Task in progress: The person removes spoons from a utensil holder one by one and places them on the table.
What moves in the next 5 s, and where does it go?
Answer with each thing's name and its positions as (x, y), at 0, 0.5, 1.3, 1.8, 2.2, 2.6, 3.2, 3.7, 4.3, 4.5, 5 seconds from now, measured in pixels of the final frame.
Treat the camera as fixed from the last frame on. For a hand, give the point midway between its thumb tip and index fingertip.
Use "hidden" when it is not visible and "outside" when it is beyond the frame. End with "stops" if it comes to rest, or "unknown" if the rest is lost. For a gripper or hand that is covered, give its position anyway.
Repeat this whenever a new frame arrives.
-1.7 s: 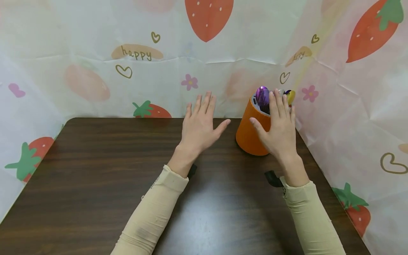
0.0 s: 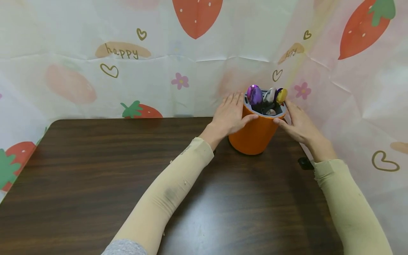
orange utensil holder: (258, 128) (253, 129) (228, 130) (202, 132) (182, 137) (176, 139) stops
gold spoon: (281, 97) (276, 97) (250, 98) (220, 100) (199, 104) (192, 105) stops
pink-handled silver spoon: (271, 112) (265, 113) (237, 113) (207, 117) (185, 123) (178, 125) stops
dark purple spoon: (277, 94) (273, 95) (246, 96) (214, 98) (191, 102) (181, 103) stops
left hand: (245, 106) (240, 107) (215, 106) (187, 110) (166, 114) (159, 118) stops
right hand: (270, 108) (265, 109) (240, 109) (215, 112) (196, 116) (190, 117) (199, 106) (195, 102) (192, 104) stops

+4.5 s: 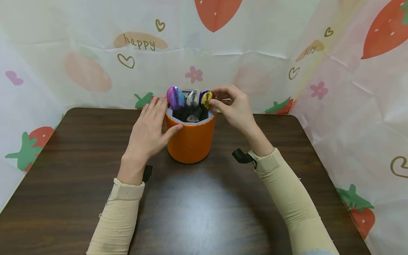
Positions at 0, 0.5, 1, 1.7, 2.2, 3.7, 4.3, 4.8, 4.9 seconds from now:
gold spoon: (208, 101) (208, 103) (210, 103) (216, 97) (225, 92) (234, 142) (223, 160) (221, 161) (221, 162)
right hand: (208, 99) (209, 100) (211, 101) (220, 92) (234, 82) (242, 115) (225, 131) (222, 132) (221, 132)

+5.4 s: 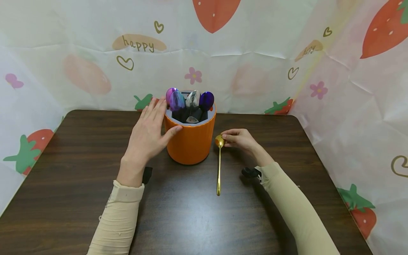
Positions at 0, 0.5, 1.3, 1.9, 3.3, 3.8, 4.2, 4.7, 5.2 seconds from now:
right hand: (219, 135) (216, 137) (215, 138) (217, 136) (196, 118) (191, 121) (191, 121) (192, 118) (194, 112)

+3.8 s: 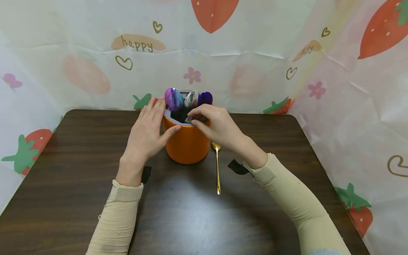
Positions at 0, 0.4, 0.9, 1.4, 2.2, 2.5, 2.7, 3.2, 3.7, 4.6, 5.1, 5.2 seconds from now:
pink-handled silver spoon: (189, 120) (189, 120) (190, 118) (192, 115) (203, 106) (211, 101) (220, 99) (242, 109) (241, 128) (234, 152) (231, 157) (230, 158)
right hand: (189, 121) (189, 121) (191, 118) (193, 112) (211, 97) (225, 91) (237, 89) (261, 97) (254, 110) (235, 126) (229, 132) (229, 132)

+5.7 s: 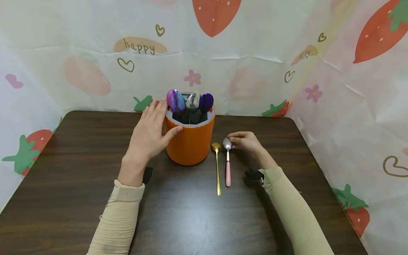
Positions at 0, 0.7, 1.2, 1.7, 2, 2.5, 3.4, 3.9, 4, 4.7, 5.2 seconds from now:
right hand: (225, 137) (224, 140) (225, 140) (224, 141) (225, 141) (228, 139) (224, 104) (212, 102) (210, 102) (206, 101) (206, 103)

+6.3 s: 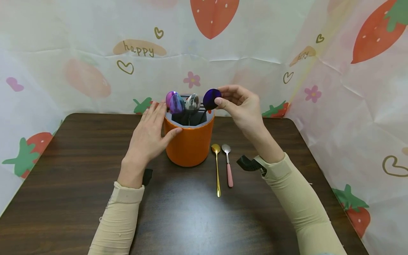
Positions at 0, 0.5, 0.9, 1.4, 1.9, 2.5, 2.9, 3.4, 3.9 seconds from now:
dark purple spoon: (210, 103) (215, 102) (223, 100) (235, 100) (249, 101) (257, 113) (252, 126) (248, 139) (247, 149)
right hand: (214, 99) (224, 94) (235, 92) (252, 90) (270, 92) (276, 100) (266, 108) (258, 117) (251, 123)

